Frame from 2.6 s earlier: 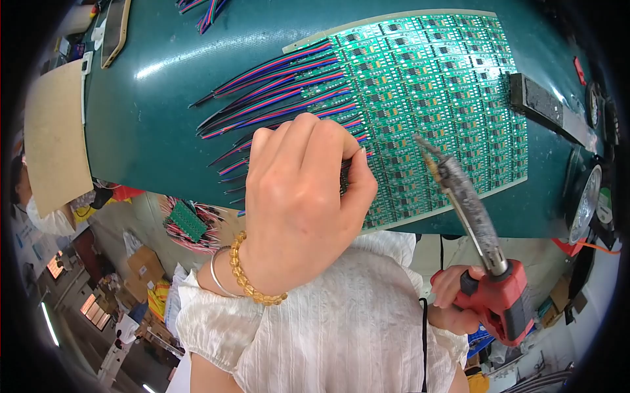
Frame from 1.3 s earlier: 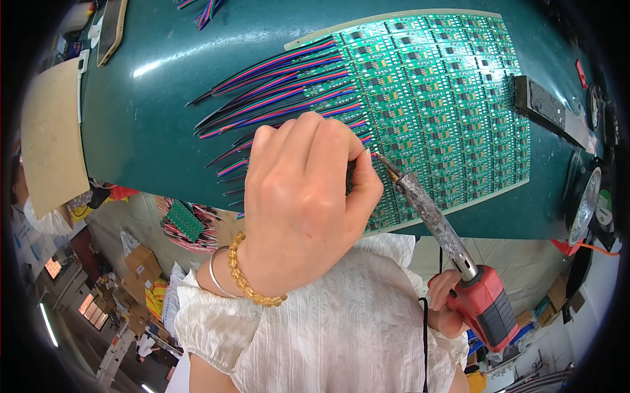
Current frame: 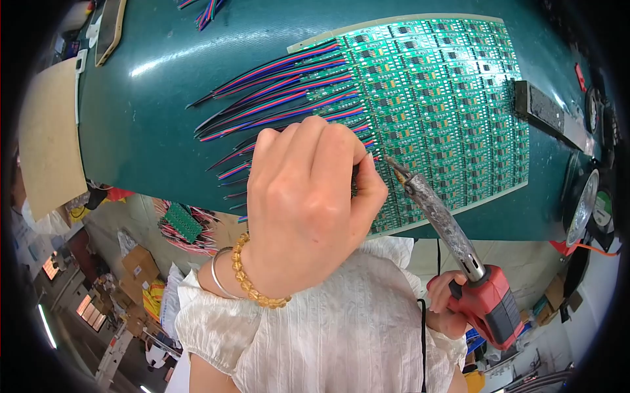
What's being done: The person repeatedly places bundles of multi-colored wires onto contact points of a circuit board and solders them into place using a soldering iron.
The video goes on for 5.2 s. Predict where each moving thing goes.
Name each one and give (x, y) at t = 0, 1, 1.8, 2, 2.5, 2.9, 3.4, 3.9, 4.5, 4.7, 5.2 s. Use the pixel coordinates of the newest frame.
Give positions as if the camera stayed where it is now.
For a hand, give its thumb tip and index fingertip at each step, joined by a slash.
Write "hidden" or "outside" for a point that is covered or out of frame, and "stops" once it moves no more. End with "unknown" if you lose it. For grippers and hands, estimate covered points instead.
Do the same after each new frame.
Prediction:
red soldering gun: (474, 272) (493, 248) (509, 272) (504, 277) (474, 271) (468, 272) (477, 274) (472, 275) (478, 279) stops
multi-colored ribbon wire: (355, 169) (304, 169) hidden hidden hidden hidden hidden hidden hidden hidden hidden
multi-colored ribbon wire: hidden outside (335, 181) (341, 175) (354, 172) (358, 172) (360, 176) (361, 177) (360, 176) stops
left hand: (345, 159)/(347, 162) outside (355, 184)/(355, 186) (357, 175)/(357, 179) (352, 172)/(354, 178) (354, 171)/(357, 179) (355, 173)/(358, 179) (352, 174)/(356, 180) stops
right hand: (432, 322)/(436, 302) (471, 318)/(475, 247) (480, 339)/(483, 267) (472, 342)/(471, 272) (444, 333)/(441, 297) (432, 340)/(432, 306) (433, 315)/(432, 303) (437, 340)/(441, 303) (437, 342)/(439, 311) (436, 340)/(438, 308) (447, 342)/(446, 274)

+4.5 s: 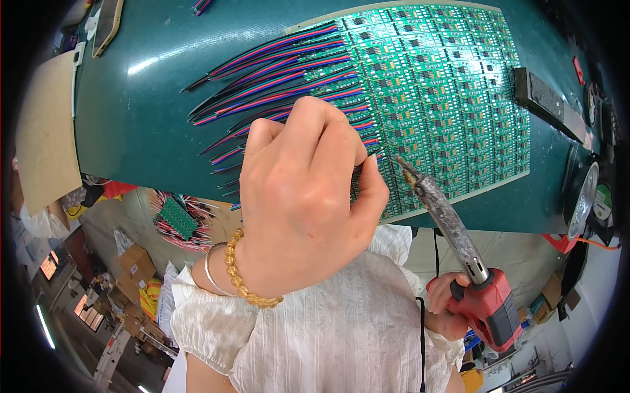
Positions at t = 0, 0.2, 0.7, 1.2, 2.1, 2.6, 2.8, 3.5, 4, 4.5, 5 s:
red soldering gun: (479, 275) (477, 275) (478, 274) (474, 276) (575, 252) (560, 243) (559, 248) (549, 258) (542, 263) (487, 282) (473, 272)
multi-colored ribbon wire: (357, 167) (359, 168) (354, 168) (352, 167) (316, 163) (297, 162) (297, 162) (297, 162) hidden hidden hidden
multi-colored ribbon wire: hidden hidden hidden hidden hidden outside outside (278, 134) (348, 167) (352, 175) (355, 178)
left hand: (351, 161)/(352, 165) (353, 160)/(353, 166) (351, 163)/(351, 166) (344, 161)/(347, 165) (313, 156)/(303, 158) outside outside (318, 130)/(319, 122) (364, 177)/(367, 172) (346, 172)/(349, 174) (355, 174)/(360, 174)
right hand: (437, 340)/(439, 308) (437, 338)/(438, 305) (448, 340)/(446, 269) (430, 329)/(437, 303) (552, 277)/(557, 257) (531, 286)/(542, 246) (526, 293)/(539, 250) (513, 314)/(524, 249) (504, 327)/(515, 253) (457, 318)/(455, 294) (433, 315)/(436, 304)

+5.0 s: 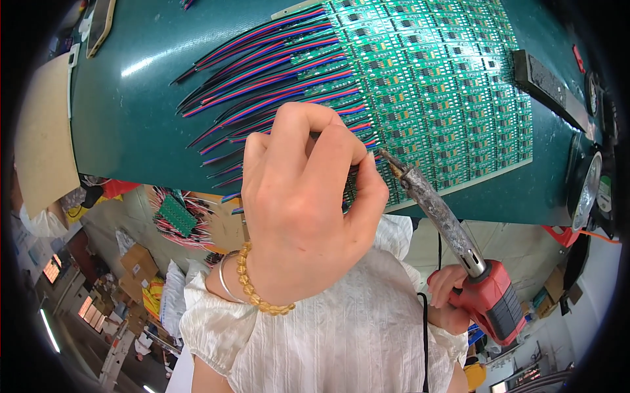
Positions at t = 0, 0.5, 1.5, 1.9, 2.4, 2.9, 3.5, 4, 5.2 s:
red soldering gun: (475, 267) (479, 276) (479, 280) (494, 259) (507, 245) (516, 256) (494, 281) (474, 271) (481, 277)
multi-colored ribbon wire: (353, 167) (362, 167) (357, 167) (354, 165) (303, 164) hidden hidden hidden hidden
multi-colored ribbon wire: hidden hidden hidden hidden outside (304, 153) (350, 175) (357, 175) (377, 163)
left hand: (351, 160)/(355, 158) (356, 159)/(361, 158) (356, 158)/(362, 158) (358, 163)/(357, 162) outside (334, 148)/(334, 139) (353, 171)/(355, 178) (348, 173)/(353, 175) (354, 169)/(361, 170)
right hand: (434, 312)/(437, 300) (434, 322)/(439, 307) (434, 340)/(443, 311) (458, 329)/(460, 263) (486, 316)/(486, 248) (488, 322)/(490, 250) (464, 344)/(464, 273) (437, 342)/(439, 304) (446, 346)/(451, 305)

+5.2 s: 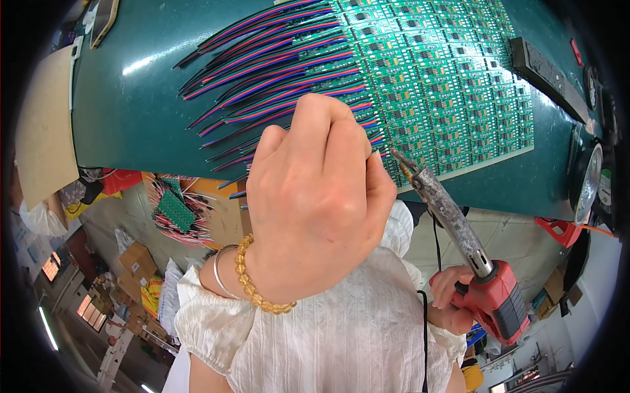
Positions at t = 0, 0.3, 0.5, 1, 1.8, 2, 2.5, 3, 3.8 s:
red soldering gun: (483, 267) (479, 269) (479, 273) (491, 271) (520, 240) (518, 241) (528, 260) (491, 277) (481, 284)
multi-colored ribbon wire: (373, 152) (374, 155) (375, 155) (358, 167) (305, 168) (305, 168) hidden hidden hidden
multi-colored ribbon wire: hidden hidden hidden hidden outside outside (355, 189) (348, 180) (360, 179)
left hand: (350, 156)/(356, 154) (349, 157)/(356, 156) (350, 158)/(356, 156) (349, 158)/(355, 159) outside outside (359, 195)/(363, 186) (348, 174)/(353, 173) (355, 174)/(362, 172)
right hand: (451, 339)/(454, 297) (433, 319)/(443, 300) (434, 327)/(443, 304) (453, 338)/(451, 304) (496, 311)/(498, 241) (494, 310)/(494, 241) (493, 329)/(499, 253) (452, 317)/(448, 293) (437, 333)/(444, 309)

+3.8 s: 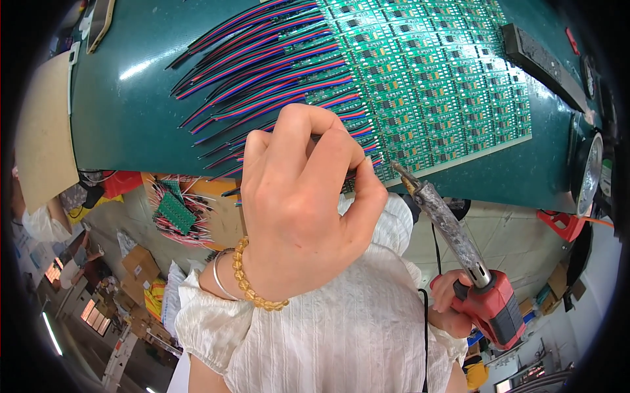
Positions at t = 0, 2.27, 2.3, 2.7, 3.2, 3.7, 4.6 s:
red soldering gun: (481, 278) (472, 277) (476, 277) (474, 272) (481, 278) (479, 269) (578, 231)
multi-colored ribbon wire: (350, 174) (350, 175) (350, 175) (351, 176) (355, 175) (349, 175) (280, 172)
left hand: (346, 169)/(351, 166) (348, 171)/(351, 168) (348, 172)/(351, 168) (348, 171)/(351, 168) (350, 171)/(353, 167) (347, 170)/(349, 168) (318, 174)/(314, 172)
right hand: (438, 329)/(444, 305) (431, 336)/(443, 301) (432, 336)/(445, 301) (436, 335)/(445, 301) (435, 326)/(444, 304) (428, 315)/(438, 298) (552, 269)/(559, 246)

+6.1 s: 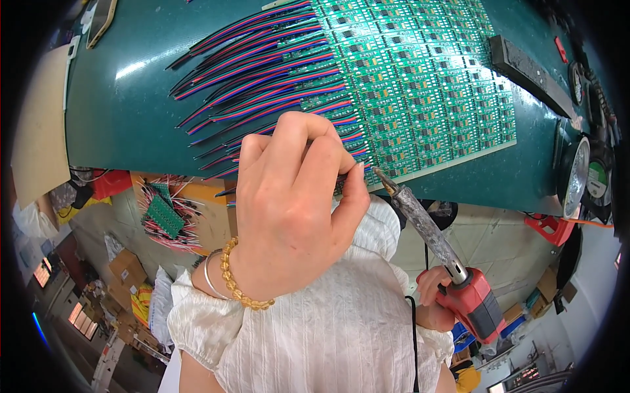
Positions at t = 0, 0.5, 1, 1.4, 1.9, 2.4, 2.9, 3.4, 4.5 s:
red soldering gun: (459, 275) (462, 277) (467, 271) (495, 259) (504, 237) (510, 252) (489, 286) (462, 275) (462, 275)
multi-colored ribbon wire: (341, 178) (337, 179) (336, 180) (322, 178) (296, 184) hidden hidden hidden hidden
multi-colored ribbon wire: hidden hidden hidden hidden outside (281, 170) (342, 191) (346, 190) (347, 190)
left hand: (338, 171)/(341, 170) (335, 172)/(336, 171) (336, 173)/(338, 172) (335, 174)/(333, 169) outside (306, 158)/(315, 137) (338, 180)/(340, 185) (333, 180)/(339, 185) (333, 180)/(336, 185)
right hand: (434, 336)/(439, 285) (437, 332)/(430, 296) (440, 332)/(436, 299) (463, 309)/(457, 252) (486, 302)/(481, 234) (484, 315)/(484, 244) (448, 306)/(443, 301) (434, 331)/(429, 300) (426, 320)/(429, 305)

